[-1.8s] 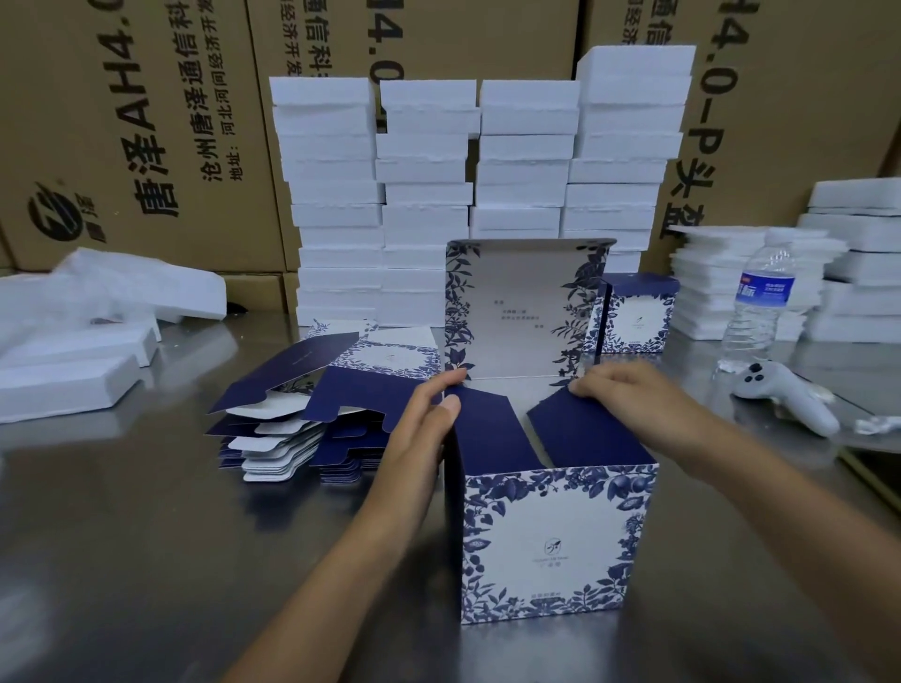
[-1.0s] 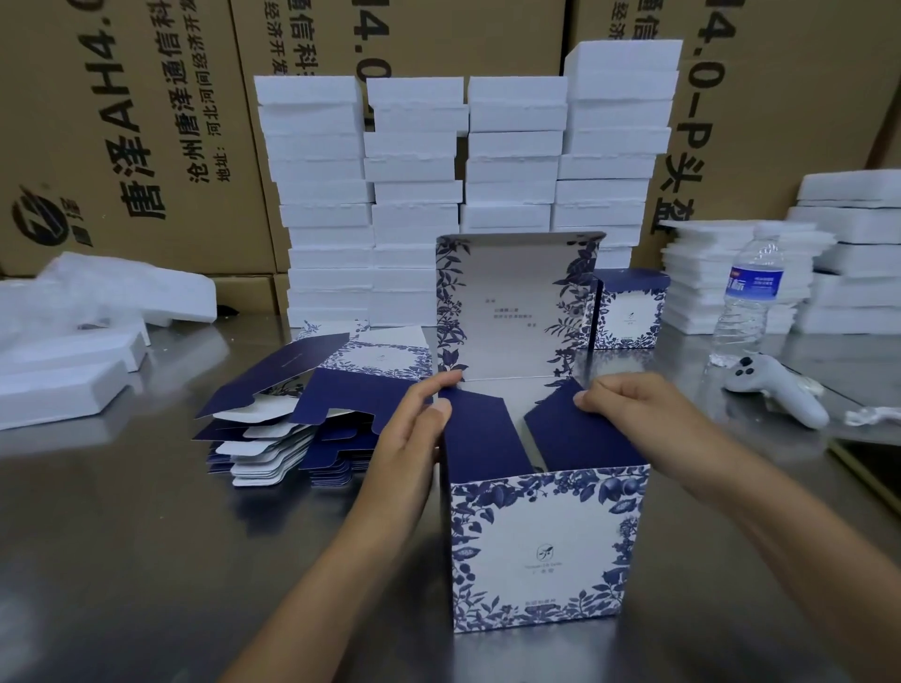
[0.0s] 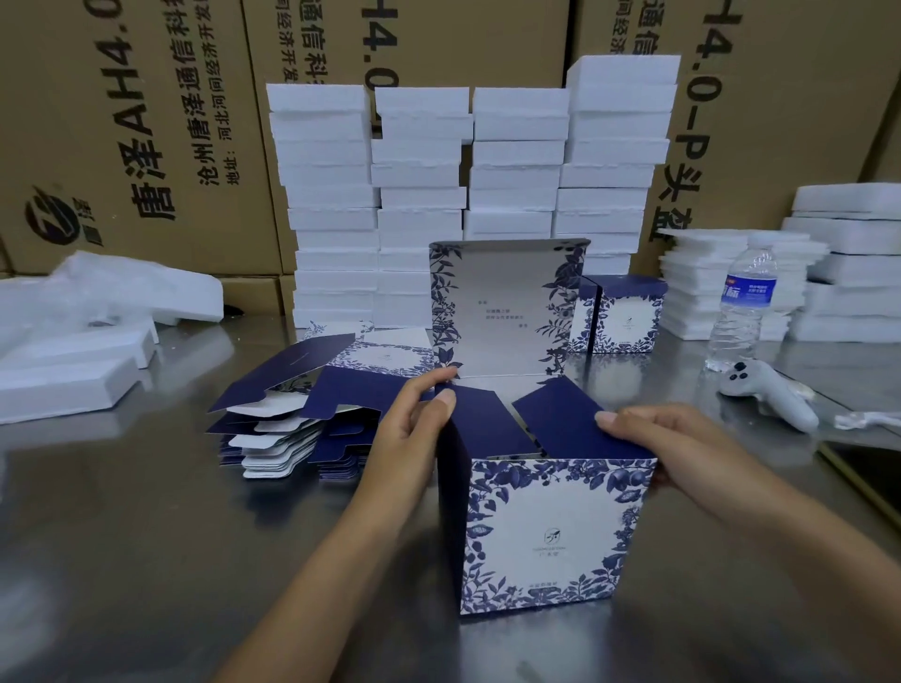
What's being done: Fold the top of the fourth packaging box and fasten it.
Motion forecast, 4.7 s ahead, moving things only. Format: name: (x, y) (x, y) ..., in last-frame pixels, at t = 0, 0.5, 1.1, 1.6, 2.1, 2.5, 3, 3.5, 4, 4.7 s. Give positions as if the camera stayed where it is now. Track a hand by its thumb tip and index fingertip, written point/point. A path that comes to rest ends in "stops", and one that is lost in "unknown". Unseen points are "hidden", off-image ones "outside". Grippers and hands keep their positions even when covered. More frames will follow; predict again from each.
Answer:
navy floral packaging box: (539, 487) (539, 488) (543, 485) (554, 497) (557, 497) (556, 496) (555, 498) (551, 499) (552, 501) (566, 470)
left hand: (461, 391)/(477, 367) (459, 392)/(477, 369) (460, 391)/(461, 346) (449, 384)/(479, 394) (501, 366)/(510, 369) (515, 387)/(518, 390) (490, 373)/(489, 397) (490, 373)/(493, 400) (475, 370)/(463, 402) (533, 390)/(535, 411)
right hand: (583, 416)/(593, 463) (593, 421)/(654, 473) (625, 352)/(639, 413) (533, 346)/(527, 361) (511, 367)/(518, 386) (514, 371)/(523, 390) (529, 375)/(535, 394) (546, 371)/(549, 394) (570, 368)/(578, 400) (567, 439)/(560, 413)

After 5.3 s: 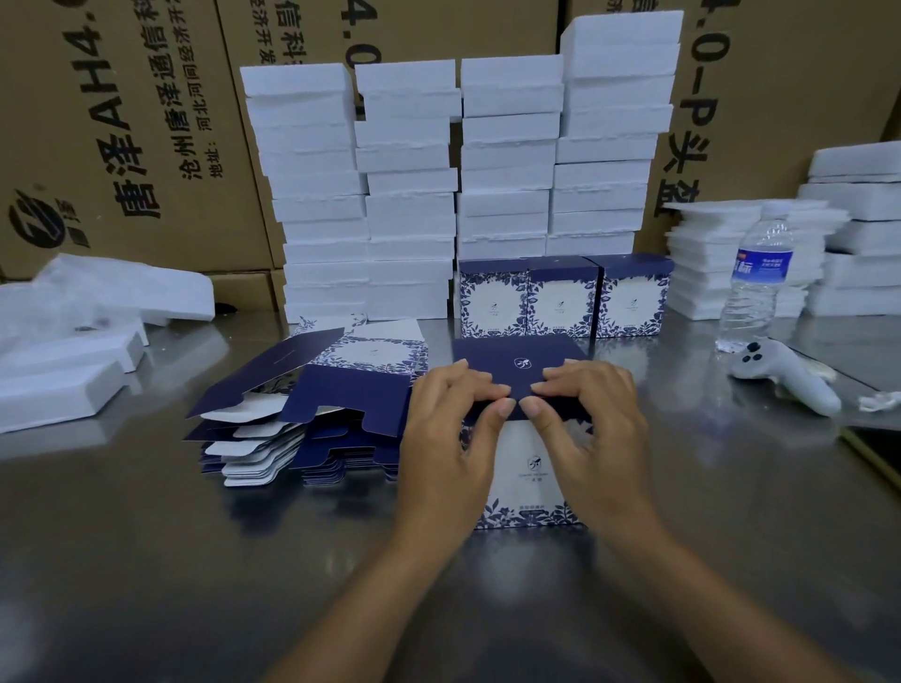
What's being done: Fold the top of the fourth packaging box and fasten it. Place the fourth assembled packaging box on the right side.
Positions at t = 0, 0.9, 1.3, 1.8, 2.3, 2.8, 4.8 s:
navy floral packaging box: (525, 432) (530, 427) (531, 423) (523, 426) (509, 422) (516, 417) (626, 223)
left hand: (500, 397)/(504, 393) (471, 393)/(481, 382) (469, 393)/(484, 382) (465, 385)/(481, 383) (456, 393)/(470, 374) (486, 412)/(479, 371) unknown
right hand: (527, 392)/(535, 389) (546, 394)/(544, 378) (568, 380)/(565, 385) (592, 386)/(582, 380) (596, 372)/(565, 370) (462, 451)/(550, 354) unknown

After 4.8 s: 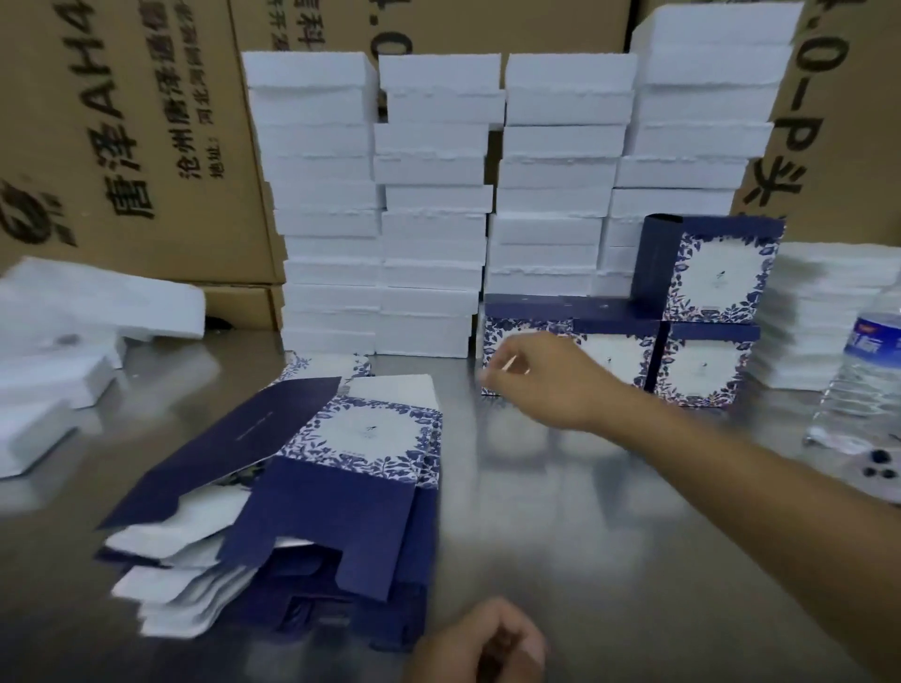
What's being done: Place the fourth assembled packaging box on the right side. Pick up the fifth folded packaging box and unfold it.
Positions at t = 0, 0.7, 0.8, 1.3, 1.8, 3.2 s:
navy floral packaging box: (303, 462) (376, 466) (435, 451) (577, 548) (571, 537) (562, 607)

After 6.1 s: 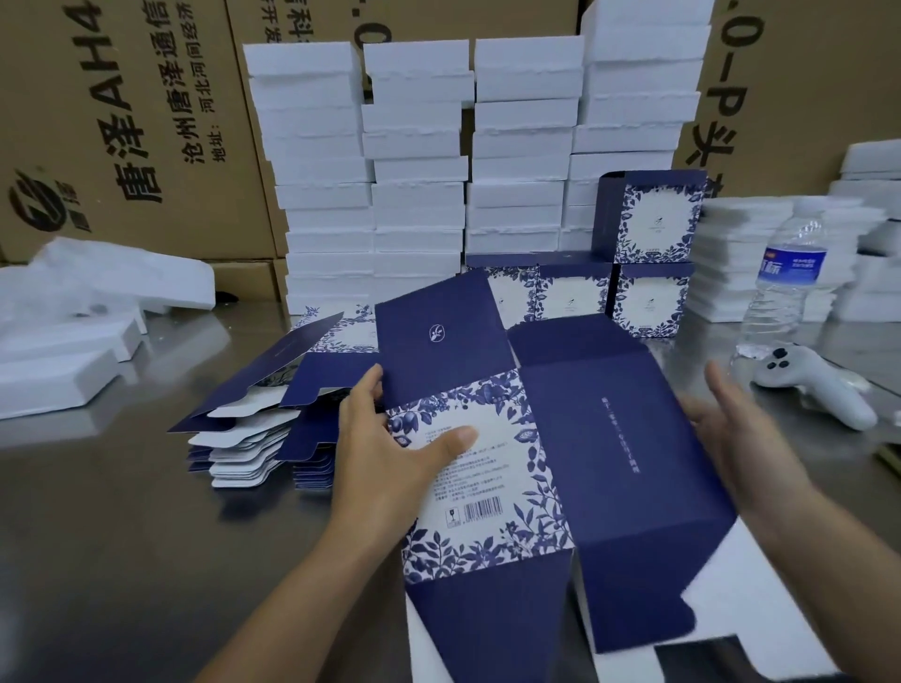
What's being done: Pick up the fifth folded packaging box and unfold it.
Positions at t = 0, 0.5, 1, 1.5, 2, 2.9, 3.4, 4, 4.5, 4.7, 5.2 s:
navy floral packaging box: (542, 465) (560, 480) (560, 497) (530, 450) (541, 439) (527, 405) (536, 372) (524, 370) (518, 406) (515, 409) (508, 406)
left hand: (478, 432)/(385, 353) (410, 387)/(428, 433) (408, 389)/(397, 446) (389, 388)/(397, 428) (395, 391)/(415, 417) (384, 392)/(398, 424) (396, 390)/(427, 422) (397, 392)/(424, 404) (437, 423)/(462, 397) (433, 479)/(465, 418) (472, 479)/(469, 410)
right hand: (687, 361)/(617, 394) (648, 398)/(641, 438) (657, 398)/(647, 447) (642, 389)/(614, 428) (663, 384)/(656, 431) (648, 391)/(618, 423) (663, 398)/(638, 433) (630, 411)/(629, 441) (583, 441)/(589, 381) (536, 495)/(592, 374) (573, 443)/(559, 382)

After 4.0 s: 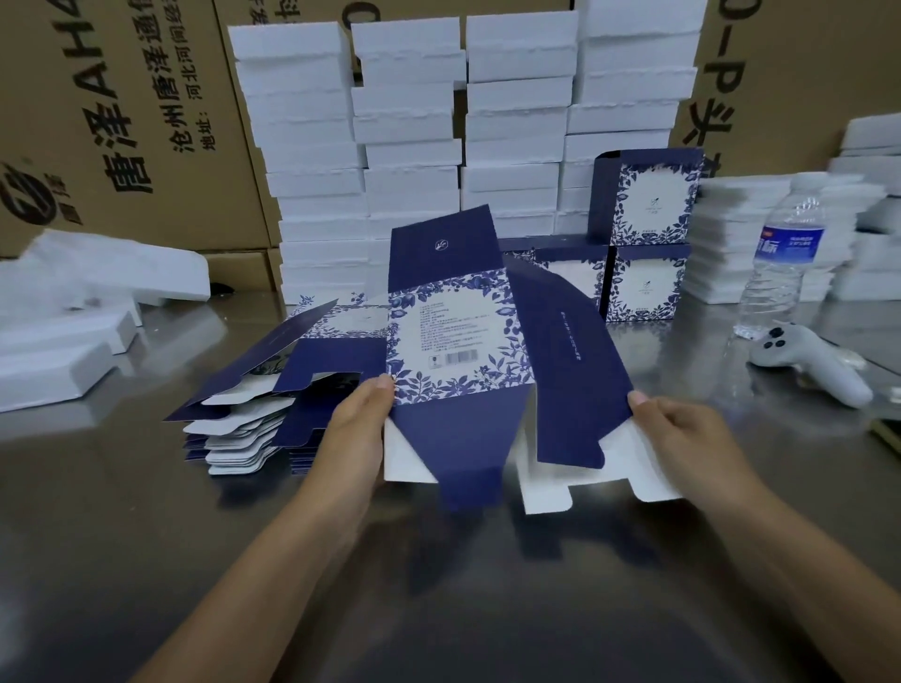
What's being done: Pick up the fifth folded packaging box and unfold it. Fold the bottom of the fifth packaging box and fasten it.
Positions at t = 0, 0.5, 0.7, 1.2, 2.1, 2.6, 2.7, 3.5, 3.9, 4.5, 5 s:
navy floral packaging box: (518, 352) (512, 388) (508, 391) (501, 388) (510, 389) (505, 379) (512, 376) (506, 381) (511, 382) stops
left hand: (390, 377)/(418, 388) (431, 407)/(456, 381) (429, 462)/(459, 402) (467, 461)/(463, 393) (445, 426)/(456, 393) (470, 435)/(453, 413) (473, 438)/(459, 426) (493, 447)/(496, 444) (506, 453)/(499, 450) (515, 456)/(501, 457) (471, 434)/(464, 429)
right hand: (625, 391)/(623, 421) (577, 422)/(583, 362) (530, 475)/(585, 354) (565, 422)/(553, 363) (540, 433)/(568, 466) (561, 423)/(568, 466) (563, 425)/(571, 466) (525, 437)/(534, 492) (515, 449)/(541, 501) (514, 455)/(534, 495) (533, 438)/(555, 476)

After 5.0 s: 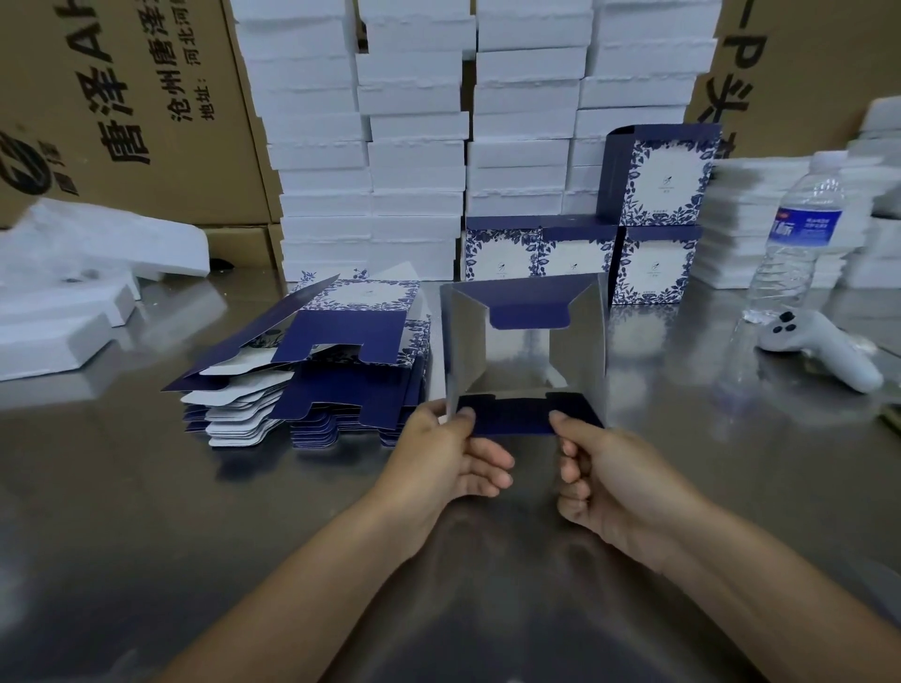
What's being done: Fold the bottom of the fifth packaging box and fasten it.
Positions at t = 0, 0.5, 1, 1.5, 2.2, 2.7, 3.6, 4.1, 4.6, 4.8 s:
navy floral packaging box: (524, 355) (516, 353) (520, 368) (495, 372) (520, 379) (514, 378) (510, 375) (509, 373) (492, 370) (475, 365)
left hand: (476, 410)/(468, 406) (461, 392)/(449, 380) (505, 394)/(450, 305) (492, 354)/(462, 329) (514, 378)/(482, 349) (504, 370)/(474, 343) (500, 369)/(469, 344) (492, 367)/(462, 343) (456, 344)/(439, 340) (422, 326)/(414, 328)
right hand: (539, 415)/(561, 452) (556, 400)/(570, 447) (539, 405)/(589, 313) (573, 388)/(569, 335) (584, 376)/(619, 431) (568, 408)/(599, 442) (540, 431)/(595, 462) (538, 439)/(595, 468) (536, 443)/(574, 461) (544, 431)/(590, 473)

